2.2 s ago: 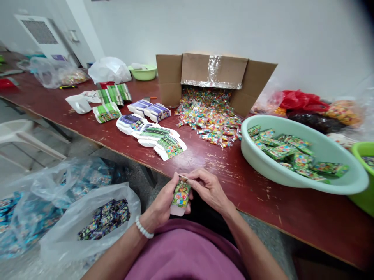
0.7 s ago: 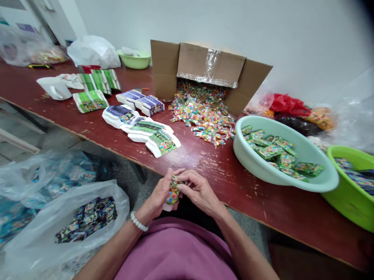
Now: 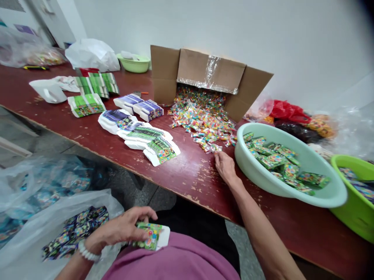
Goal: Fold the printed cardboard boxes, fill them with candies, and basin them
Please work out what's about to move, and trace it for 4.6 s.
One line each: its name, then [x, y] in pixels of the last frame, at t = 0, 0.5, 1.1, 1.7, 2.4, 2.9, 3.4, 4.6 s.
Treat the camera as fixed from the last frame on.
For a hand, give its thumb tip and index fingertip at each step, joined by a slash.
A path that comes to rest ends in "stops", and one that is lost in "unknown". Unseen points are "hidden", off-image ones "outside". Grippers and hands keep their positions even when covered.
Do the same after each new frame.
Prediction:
green printed candy box: [150, 236] [170, 212] [175, 209] [173, 211] [177, 213] [174, 211] [172, 210] hidden
green printed candy box: [163, 151] [163, 151] [163, 151] [163, 151] [163, 151] [163, 151] [163, 151] [170, 159]
small clear candy packet: [216, 152] [196, 178] [183, 192] hidden hidden hidden hidden hidden
left hand: [151, 240]/[155, 225] [179, 209]/[180, 196] [176, 184]/[189, 195] [178, 192]/[184, 187] [183, 191]/[186, 184] [174, 183]/[188, 183] [176, 187]/[183, 181] [170, 167]/[162, 165]
right hand: [214, 154]/[213, 155] [202, 174]/[199, 175] [200, 183]/[194, 183] [184, 197]/[180, 189] [182, 196]/[182, 196] [179, 198]/[177, 198] [168, 223]/[172, 193] [188, 170]/[193, 159]

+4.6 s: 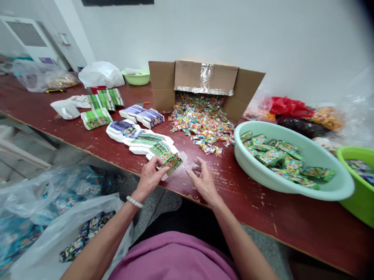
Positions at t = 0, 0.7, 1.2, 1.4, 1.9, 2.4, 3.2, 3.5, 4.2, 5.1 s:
green printed candy box: [169, 161] [179, 198] [182, 191] [182, 193] [182, 202] [178, 205] [178, 203] [180, 203] hidden [176, 206]
small clear candy packet: hidden hidden hidden hidden hidden [218, 153] [218, 153] [218, 153] [215, 161] hidden
left hand: [170, 168]/[164, 167] [186, 212]/[191, 210] unknown
right hand: [187, 170]/[192, 160] [181, 189]/[181, 173] [184, 184]/[184, 185] [187, 182]/[191, 169] [188, 184]/[189, 181] [187, 187]/[184, 189] [183, 190]/[180, 192] [197, 168]/[194, 166] [212, 158]/[216, 158] [190, 186]/[188, 181]

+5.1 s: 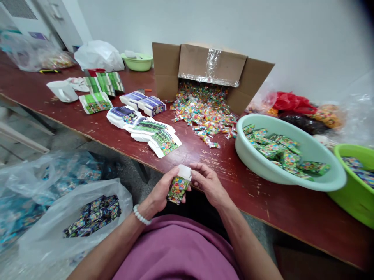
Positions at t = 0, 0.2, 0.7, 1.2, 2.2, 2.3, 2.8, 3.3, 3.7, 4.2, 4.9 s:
green printed candy box: [165, 143] [165, 143] [165, 143] [165, 143] [166, 143] [167, 148] [180, 181] [185, 186] [184, 182] [182, 192] [185, 198]
left hand: [180, 168]/[189, 175] [184, 175]/[188, 172] [175, 166]/[188, 169] [179, 171]/[187, 172] [166, 151]/[160, 146] [167, 153]/[163, 151] [176, 182]/[194, 186] [188, 204]/[193, 201] [191, 195]/[195, 198] [191, 204]/[192, 200] [193, 217]/[195, 209]
right hand: [192, 171]/[189, 168] [186, 176]/[186, 167] [182, 179]/[177, 181] [177, 184]/[176, 181] [203, 156]/[210, 141] [190, 158]/[196, 146] [187, 165]/[187, 163] [181, 181]/[185, 156] [187, 184]/[186, 175] [192, 195]/[188, 187] [198, 208]/[179, 173]

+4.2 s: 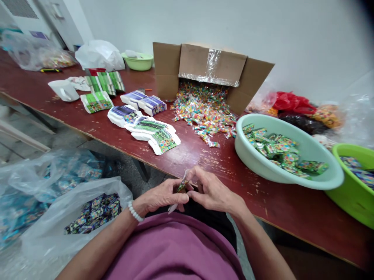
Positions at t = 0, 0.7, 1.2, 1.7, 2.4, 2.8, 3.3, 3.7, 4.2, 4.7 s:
green printed candy box: [182, 189] [185, 195] [180, 183] [187, 180] [182, 188] [179, 188] [181, 187] [180, 187] [170, 203] [167, 185]
small clear candy packet: [214, 144] [214, 144] [214, 144] [214, 144] [214, 144] [214, 144] [214, 144] [214, 144] [212, 144] [203, 160]
left hand: [190, 201]/[192, 197] [193, 214]/[194, 207] [192, 194]/[189, 193] [188, 182]/[181, 167] [184, 177]/[184, 175] [180, 171]/[188, 178] [180, 168]/[191, 186] [180, 168]/[190, 172] [172, 203]/[170, 194] [173, 186]/[168, 183]
right hand: [191, 192]/[188, 185] [197, 205]/[179, 170] [192, 186]/[190, 161] [191, 173]/[189, 172] [188, 174]/[188, 168] [188, 175]/[185, 175] [185, 173]/[186, 174] [184, 180]/[180, 179] [211, 144]/[214, 142] [202, 162]/[200, 158]

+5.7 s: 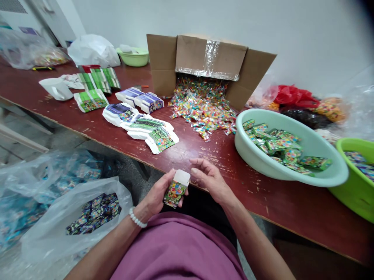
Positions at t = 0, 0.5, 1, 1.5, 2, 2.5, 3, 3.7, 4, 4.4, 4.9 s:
green printed candy box: [176, 192] [174, 193] [174, 193] [176, 184] hidden hidden hidden hidden hidden hidden hidden
green printed candy box: [162, 139] [162, 139] [162, 139] [162, 139] [164, 141] [184, 164] [182, 184] [186, 176] [185, 175] [185, 177] [182, 188]
left hand: [177, 170]/[187, 181] [176, 167]/[186, 175] [175, 167]/[188, 170] [172, 161]/[178, 160] [165, 149]/[157, 141] [182, 171]/[173, 162] [190, 197]/[196, 197] [197, 184]/[195, 188] [196, 182]/[194, 184] [188, 176]/[179, 154] [186, 180]/[186, 173]
right hand: [192, 170]/[191, 163] [181, 179]/[177, 180] [177, 178]/[176, 181] [173, 194]/[174, 168] [253, 145]/[300, 122] [192, 158]/[194, 152] [185, 175]/[183, 160] [191, 170]/[188, 175] [193, 168]/[189, 168] [193, 168]/[193, 163] [189, 171]/[190, 166]

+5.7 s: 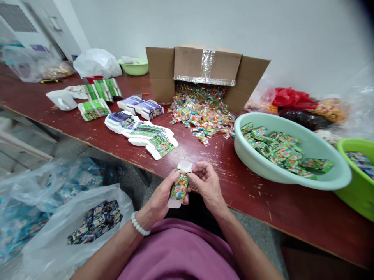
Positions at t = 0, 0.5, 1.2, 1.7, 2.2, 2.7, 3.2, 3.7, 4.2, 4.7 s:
green printed candy box: [180, 187] [182, 190] [179, 193] [182, 193] [183, 196] [184, 195] [185, 194] [185, 195] [183, 191] [180, 196]
left hand: [181, 171]/[188, 179] [180, 174]/[190, 178] [181, 174]/[189, 174] [180, 173]/[190, 174] [180, 174]/[195, 177] [182, 173]/[194, 188] [186, 177]/[193, 173] [188, 181]/[193, 175] [183, 174]/[189, 174] [180, 172]/[191, 173]
right hand: [188, 174]/[195, 167] [189, 178]/[189, 178] [187, 184]/[184, 183] [185, 179]/[186, 182] [186, 181]/[183, 182] [188, 176]/[189, 183] [188, 175]/[188, 181] [187, 178]/[188, 184] [188, 180]/[184, 176] [184, 182]/[184, 182]

